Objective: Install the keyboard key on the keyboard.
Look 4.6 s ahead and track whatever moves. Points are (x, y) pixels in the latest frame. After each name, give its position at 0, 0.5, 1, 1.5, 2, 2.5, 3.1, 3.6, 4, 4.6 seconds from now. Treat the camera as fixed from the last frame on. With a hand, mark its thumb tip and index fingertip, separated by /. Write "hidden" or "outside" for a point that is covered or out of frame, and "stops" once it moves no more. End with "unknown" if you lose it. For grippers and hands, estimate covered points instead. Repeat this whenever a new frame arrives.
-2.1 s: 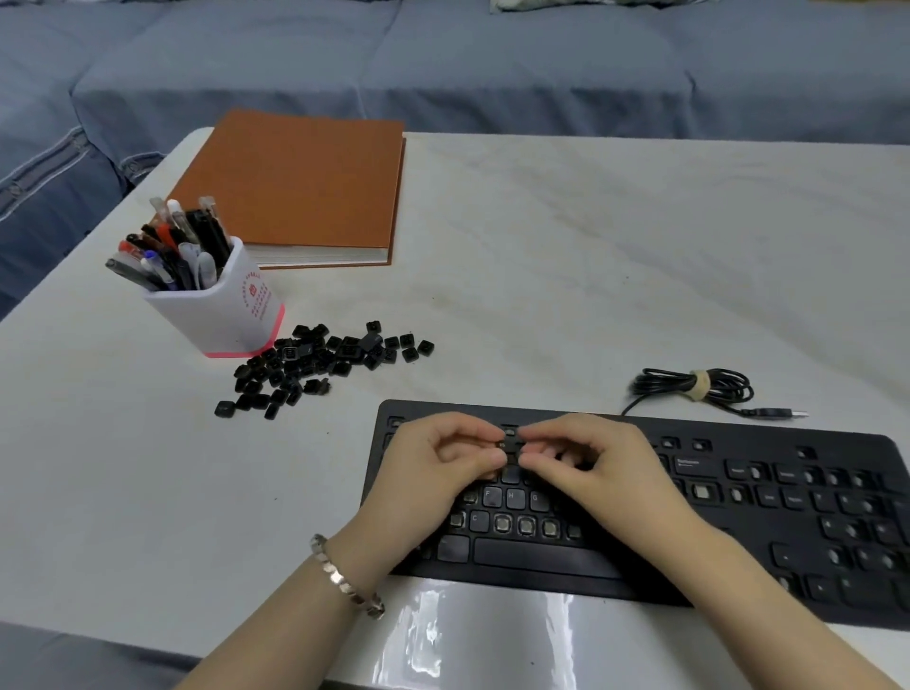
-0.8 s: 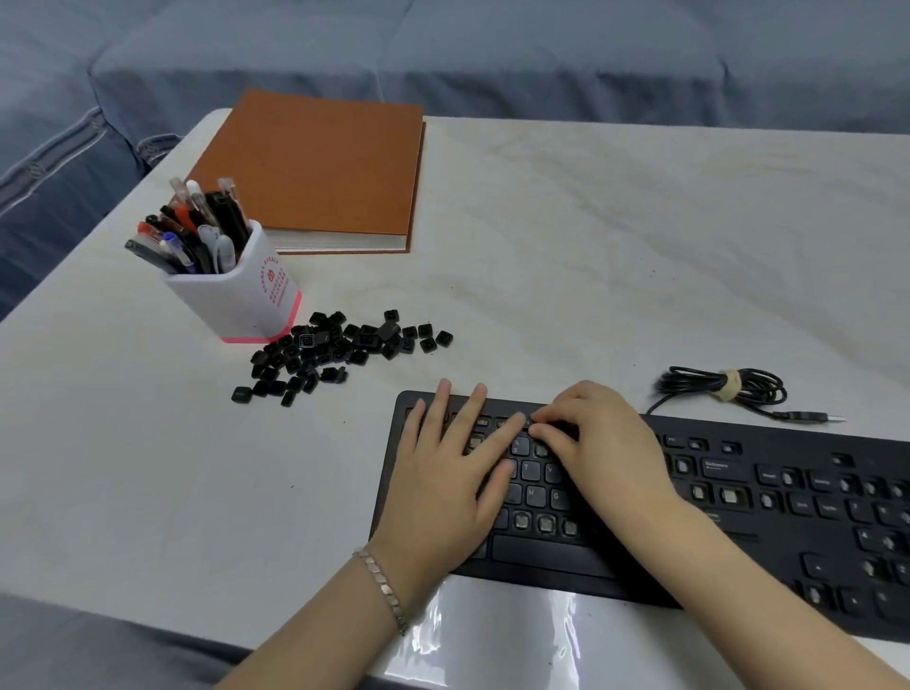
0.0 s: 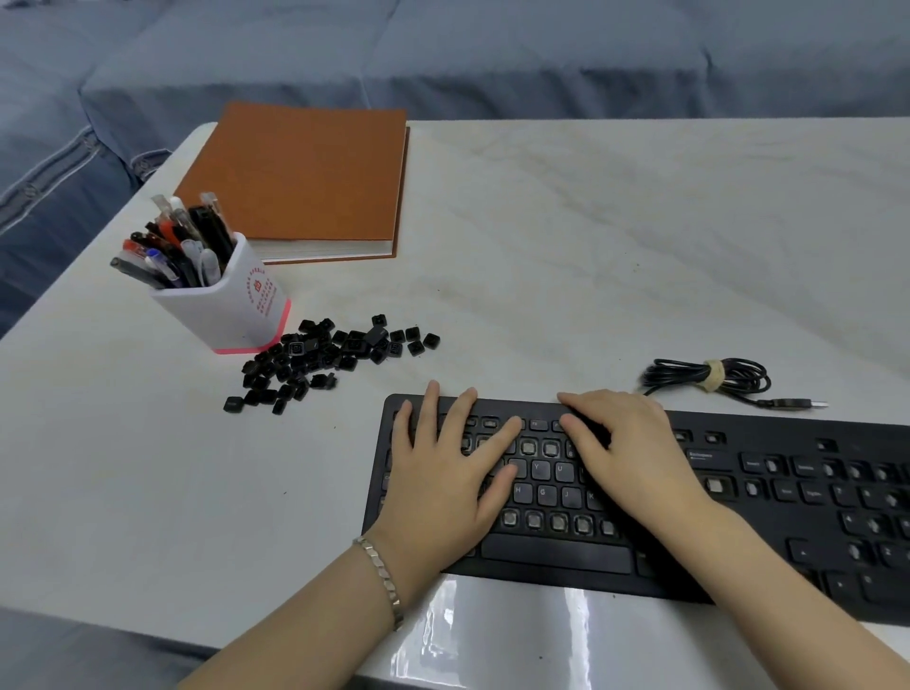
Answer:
black W keycap: (177, 178) (305, 284) (394, 359) (377, 391) (369, 385) (517, 474) (529, 471) (497, 469) (454, 479) (489, 494)
black square keycap: hidden hidden hidden hidden hidden (529, 438) (566, 458) (573, 470) (601, 486) hidden
left hand: (504, 462)/(506, 431) (386, 378)/(396, 356) (407, 357)/(397, 349) (381, 387)/(377, 384) (374, 387)/(370, 385) (514, 436)/(521, 429) (509, 443)/(517, 432) (485, 472)/(503, 447) (452, 471)/(449, 445) (438, 450)/(436, 442)
right hand: (560, 414)/(551, 395) (565, 409)/(553, 391) (564, 408)/(553, 391) (565, 413)/(554, 397) (565, 410)/(554, 394) (529, 434)/(514, 401) (565, 457)/(551, 432) (561, 484)/(552, 446) (539, 491)/(535, 469) (484, 498)/(484, 477)

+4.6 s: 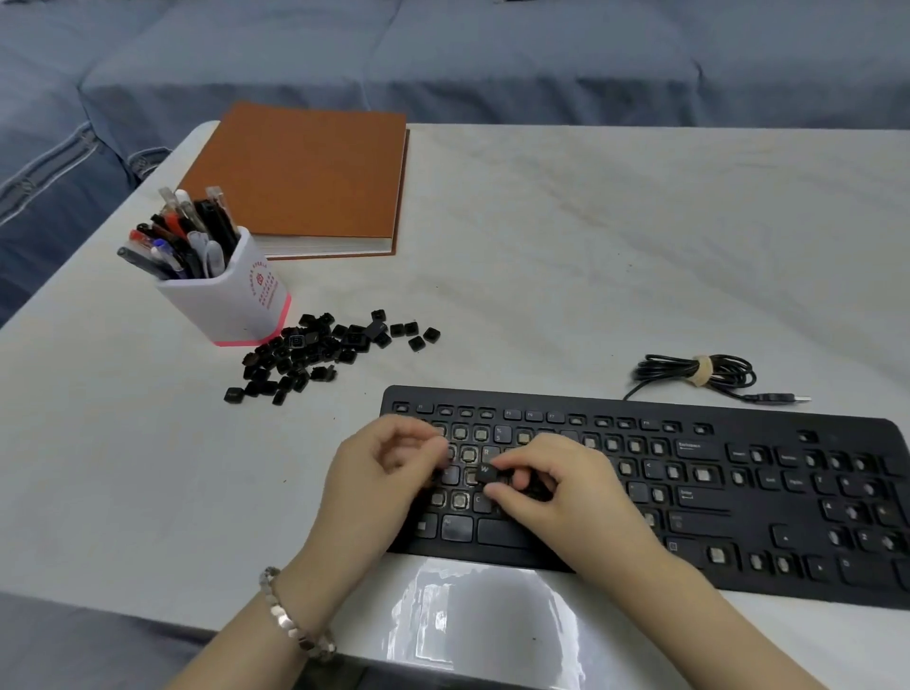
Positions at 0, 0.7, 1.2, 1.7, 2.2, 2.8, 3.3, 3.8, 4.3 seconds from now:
black W keycap: (488, 474) (450, 447) (449, 448) (448, 451) (446, 450) hidden hidden (446, 451) (446, 451)
black square keycap: hidden hidden hidden hidden hidden hidden (555, 429) (561, 447) (564, 460)
left hand: (437, 438)/(435, 430) (380, 427)/(392, 394) (379, 431)/(390, 394) (381, 441)/(392, 398) (389, 444)/(394, 397) (455, 445)/(400, 391) (452, 442)/(403, 393) (419, 440)/(402, 392) (417, 441)/(399, 394)
right hand: (481, 485)/(481, 464) (446, 442)/(442, 426) (444, 447)/(442, 433) (441, 450)/(441, 434) (440, 452)/(442, 434) (454, 450)/(445, 419) (547, 436)/(519, 411) (560, 432)/(535, 421) (564, 463)/(535, 444)

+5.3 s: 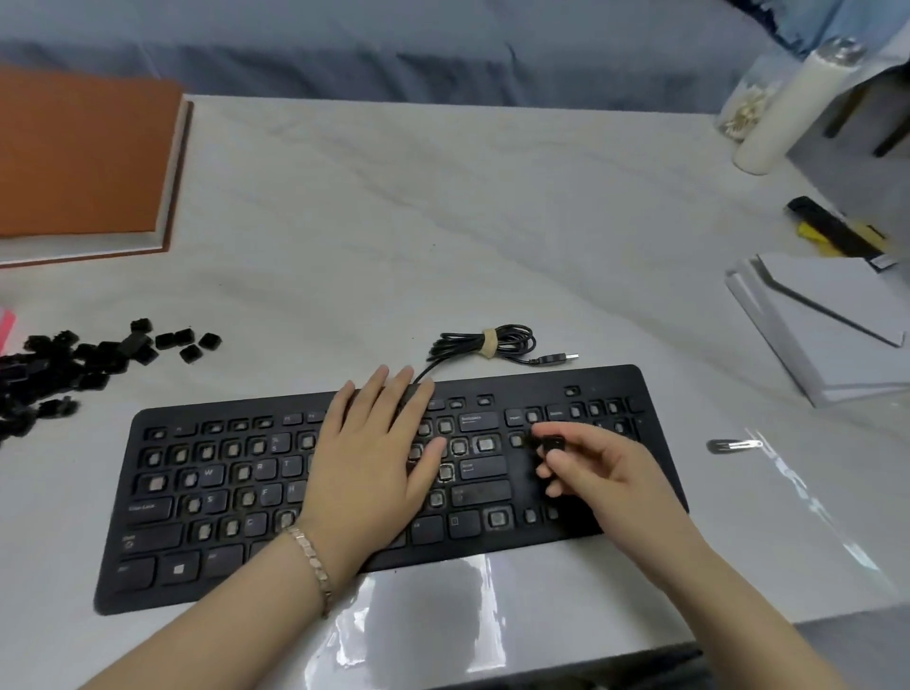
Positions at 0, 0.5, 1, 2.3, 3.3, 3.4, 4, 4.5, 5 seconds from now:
black square keycap: (552, 445) (642, 394) (603, 403) (617, 403) (617, 404) (618, 405) (621, 405) hidden hidden
left hand: (436, 435)/(422, 394) (437, 434)/(423, 392) (439, 432)/(424, 391) (440, 434)/(425, 392) (438, 433)/(424, 391) (439, 433)/(424, 391) (439, 433)/(424, 391) (439, 433)/(423, 393) (320, 408)/(331, 372)
right hand: (538, 453)/(520, 428) (626, 405)/(624, 380) (594, 410)/(595, 372) (621, 400)/(613, 396) (611, 414)/(600, 388) (611, 411)/(600, 388) (621, 412)/(610, 379) (635, 434)/(620, 406) (415, 408)/(401, 390)

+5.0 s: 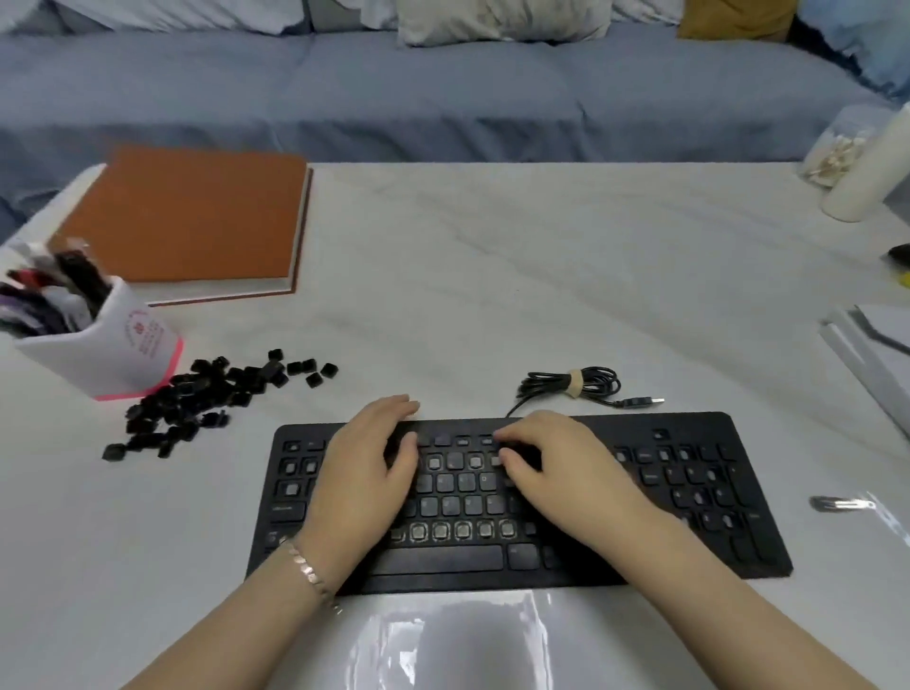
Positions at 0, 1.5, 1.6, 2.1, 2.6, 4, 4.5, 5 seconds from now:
black letter keycap: hidden (161, 453) (185, 465) (288, 500) (279, 498) (256, 512) (248, 505) (319, 476)
black number keycap: hidden (266, 422) (295, 434) (395, 481) (432, 477) (331, 461) hidden hidden
left hand: (417, 434)/(426, 402) (155, 458)/(159, 433) (187, 468)/(188, 445) (311, 514)/(295, 489) (296, 506)/(287, 480) (272, 518)/(257, 497) (262, 513)/(252, 489) (323, 481)/(318, 458)
right hand: (503, 439)/(488, 421) (243, 437)/(239, 419) (272, 456)/(273, 433) (379, 510)/(377, 479) (413, 494)/(412, 461) (308, 460)/(310, 440) (318, 493)/(325, 467) (420, 471)/(400, 451)

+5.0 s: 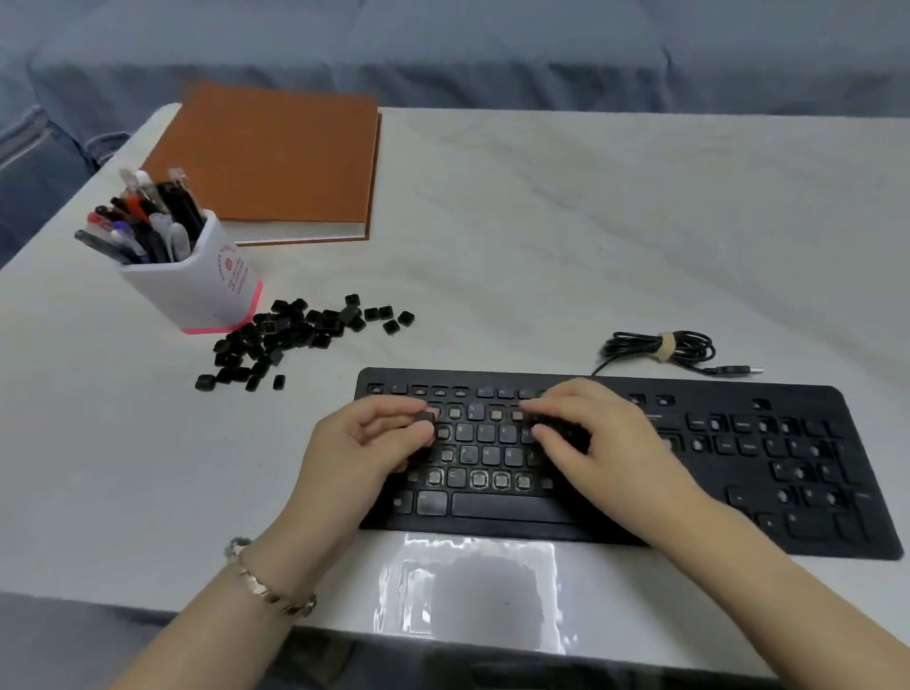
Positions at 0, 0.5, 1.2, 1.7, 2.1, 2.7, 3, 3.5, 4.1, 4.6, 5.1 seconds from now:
black letter keycap: (425, 420) (536, 451) (652, 460) (549, 490) (527, 486) (526, 482) hidden hidden hidden hidden hidden
left hand: (428, 425)/(425, 402) (535, 449)/(532, 431) (514, 476)/(488, 406) (510, 493)/(472, 421) (506, 491)/(471, 420) (490, 497)/(516, 476) (493, 503)/(517, 478) (524, 498)/(528, 483) (528, 476)/(527, 476) (522, 479)/(538, 475) (518, 481)/(530, 474)
right hand: (523, 425)/(502, 402) (534, 466)/(510, 430) (642, 481)/(638, 454) (536, 490)/(531, 458) (523, 510)/(517, 487) (542, 476)/(522, 441) (638, 401)/(619, 381) stops

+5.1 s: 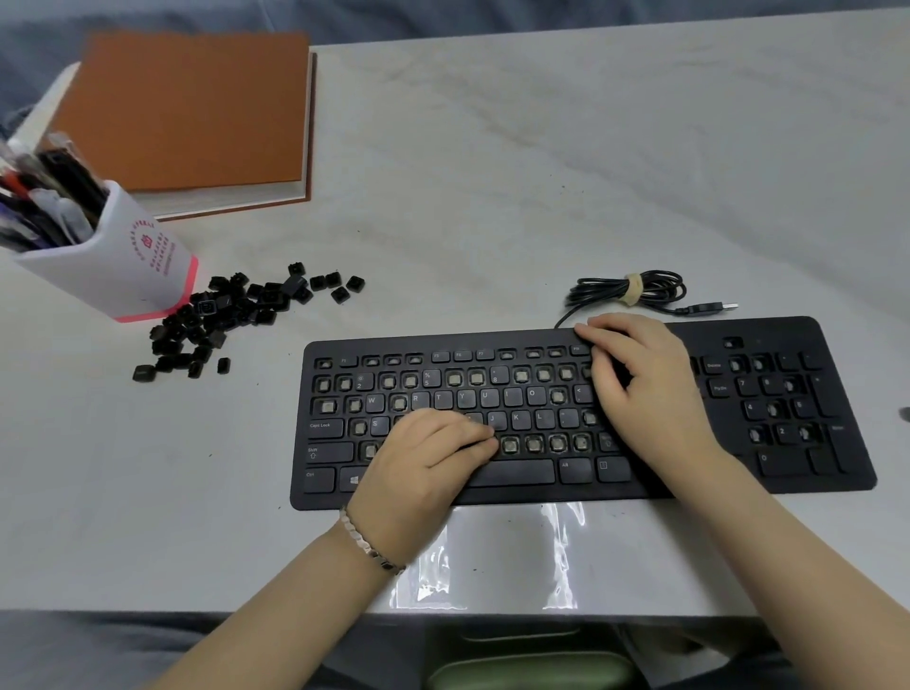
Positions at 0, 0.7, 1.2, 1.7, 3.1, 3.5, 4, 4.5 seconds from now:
black square keycap: hidden hidden hidden (284, 318) (385, 373) (387, 405) hidden hidden
black square keycap: (355, 285) (355, 285) (355, 285) (341, 293) (457, 356) (477, 389) (461, 420) (546, 421)
left hand: (476, 445)/(489, 436) (481, 456)/(485, 458) (326, 355)/(335, 343) (288, 320)/(287, 294) (381, 352)/(401, 352) (381, 388)/(404, 383) (406, 421)/(425, 431) (549, 418)/(546, 441)
right hand: (597, 350)/(577, 330) (597, 351)/(577, 329) (496, 340)/(473, 331) (339, 303)/(331, 278) (457, 351)/(431, 347) (457, 409)/(442, 369) (433, 450)/(439, 410) (541, 449)/(534, 410)

